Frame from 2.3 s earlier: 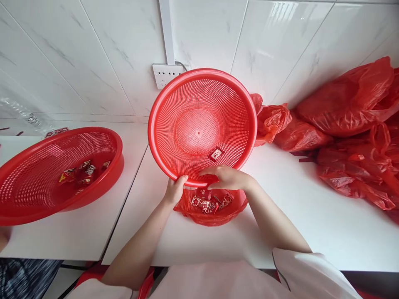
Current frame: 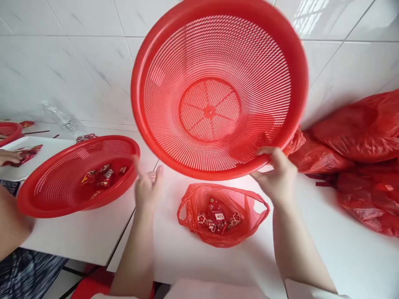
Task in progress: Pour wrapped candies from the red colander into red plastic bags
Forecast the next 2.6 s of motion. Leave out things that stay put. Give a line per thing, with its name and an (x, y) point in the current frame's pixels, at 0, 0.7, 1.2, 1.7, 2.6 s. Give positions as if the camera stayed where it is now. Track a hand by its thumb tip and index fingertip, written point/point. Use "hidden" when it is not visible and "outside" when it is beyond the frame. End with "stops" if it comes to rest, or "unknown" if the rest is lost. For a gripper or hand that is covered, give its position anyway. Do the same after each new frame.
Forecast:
red plastic colander: (213, 100) (296, 86) (232, 104) (62, 228) (88, 187)
red plastic colander: (82, 176) (102, 160) (169, 154) (188, 148) (192, 148)
left hand: (161, 169)/(145, 163) (147, 170)/(130, 168) (179, 173)/(175, 166) (182, 174)/(177, 167) unknown
right hand: (247, 164)/(256, 155) (296, 157)/(327, 143) (266, 163)/(281, 151) (134, 223)/(136, 201) (157, 221)/(147, 210)

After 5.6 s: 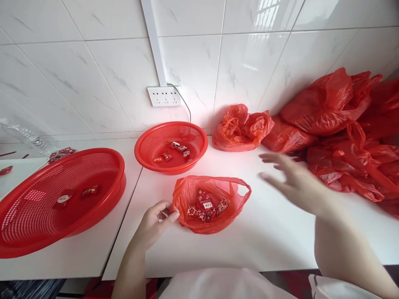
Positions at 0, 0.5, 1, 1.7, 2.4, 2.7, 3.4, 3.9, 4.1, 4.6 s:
red plastic bag: (208, 205) (210, 196) (195, 200) (200, 192) (198, 201) (194, 191) (214, 188) (231, 183) (300, 152) hidden
left hand: (178, 211)/(176, 216) (149, 175)/(149, 156) (210, 152)/(210, 163) (199, 170)/(201, 179) (191, 181)/(203, 181) (163, 177)/(172, 166) (178, 195)/(185, 190) (175, 185)/(175, 183) (178, 186)/(179, 185) (180, 186)/(181, 187)
right hand: (254, 179)/(255, 165) (276, 135)/(275, 135) (213, 155)/(199, 152) (215, 178)/(211, 175) (208, 163)/(204, 169) (227, 164)/(223, 165) (229, 182)/(225, 168) (244, 181)/(232, 175) (320, 152)/(314, 147) unknown

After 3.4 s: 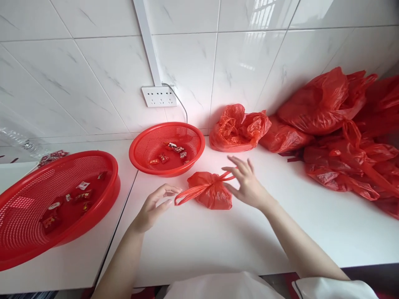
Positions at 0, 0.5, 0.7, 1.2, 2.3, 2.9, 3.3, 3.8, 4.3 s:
red plastic bag: (211, 191) (228, 186) (297, 153) hidden hidden hidden hidden hidden hidden
red plastic bag: (256, 126) (256, 126) (256, 126) (256, 126) (270, 114) (207, 197) (196, 193) (182, 197) (182, 220)
left hand: (174, 200)/(181, 195) (171, 189)/(171, 186) (175, 189)/(176, 188) (176, 189)/(178, 190) (174, 189)/(179, 192) (200, 197)/(200, 178) (182, 192)/(183, 198) (146, 193)/(154, 198) (190, 215)/(190, 229)
right hand: (226, 185)/(222, 170) (242, 183)/(230, 178) (317, 152)/(311, 147) unknown

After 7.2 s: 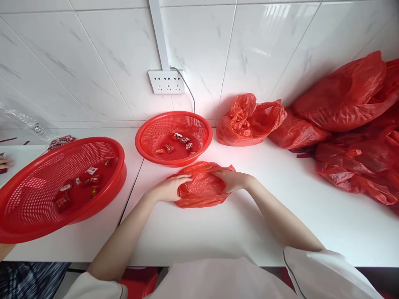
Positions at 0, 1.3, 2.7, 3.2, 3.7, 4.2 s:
red plastic colander: (174, 139) (172, 128) (170, 126) (179, 123) (161, 122) (169, 118)
dark brown and white candy packet: hidden (194, 151) (194, 151) (194, 157) (204, 151) (203, 196)
left hand: (187, 199)/(195, 180) (180, 173)/(186, 172) (182, 173)/(187, 170) (182, 173)/(178, 164) (177, 170)/(181, 166) (182, 172)/(186, 168)
right hand: (220, 190)/(208, 173) (213, 165)/(206, 163) (194, 171)/(189, 173) (195, 166)/(192, 151) (201, 158)/(198, 152) (194, 167)/(186, 159)

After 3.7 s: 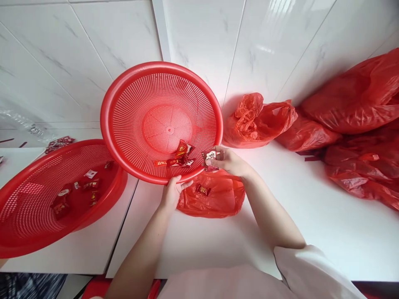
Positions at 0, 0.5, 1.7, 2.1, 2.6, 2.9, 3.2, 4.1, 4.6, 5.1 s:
red plastic colander: (165, 125) (174, 120) (176, 121) (190, 124) (182, 124) (180, 124) (180, 124) (190, 124) (190, 126) (187, 130)
dark brown and white candy packet: (211, 156) (209, 205) stops
dark red patterned candy packet: (188, 163) (191, 166) (209, 164) (214, 193) stops
red and white candy packet: hidden hidden hidden (202, 151) (198, 157) (201, 157) (204, 160) hidden hidden hidden
large red and gold candy packet: (182, 149) (182, 149) (182, 149) (182, 149) (182, 149) (182, 149) (182, 149) (196, 157) (200, 155) (210, 145)
left hand: (181, 175)/(185, 170) (187, 178)/(190, 173) (187, 177)/(190, 173) (191, 181)/(193, 174) (188, 179)/(192, 176) (187, 178)/(192, 175) (187, 178)/(192, 177) stops
right hand: (208, 164)/(204, 157) (199, 172)/(190, 163) (205, 167)/(204, 170) (189, 175)/(182, 163) (199, 162)/(194, 157) (205, 155)/(202, 154) (204, 156)/(201, 152) (203, 164)/(199, 155) (205, 151)/(201, 152) (212, 145)/(209, 143)

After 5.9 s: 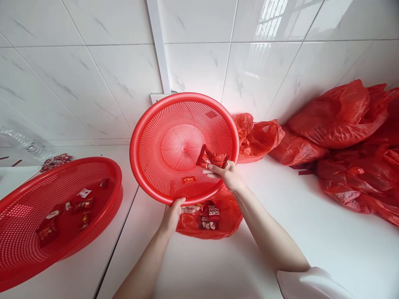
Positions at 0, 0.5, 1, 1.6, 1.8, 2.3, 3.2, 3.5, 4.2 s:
large red and gold candy packet: (212, 159) (212, 161) (214, 159) (211, 159) (212, 160) (210, 158) (202, 174) (194, 171) (206, 174)
right hand: (209, 166)/(207, 163) (208, 166)/(204, 164) (207, 167)/(205, 162) (208, 169)/(203, 165) (209, 170)/(205, 166) (211, 165)/(203, 173) (207, 176)/(203, 164) (209, 174)/(202, 163) (209, 171)/(207, 163)

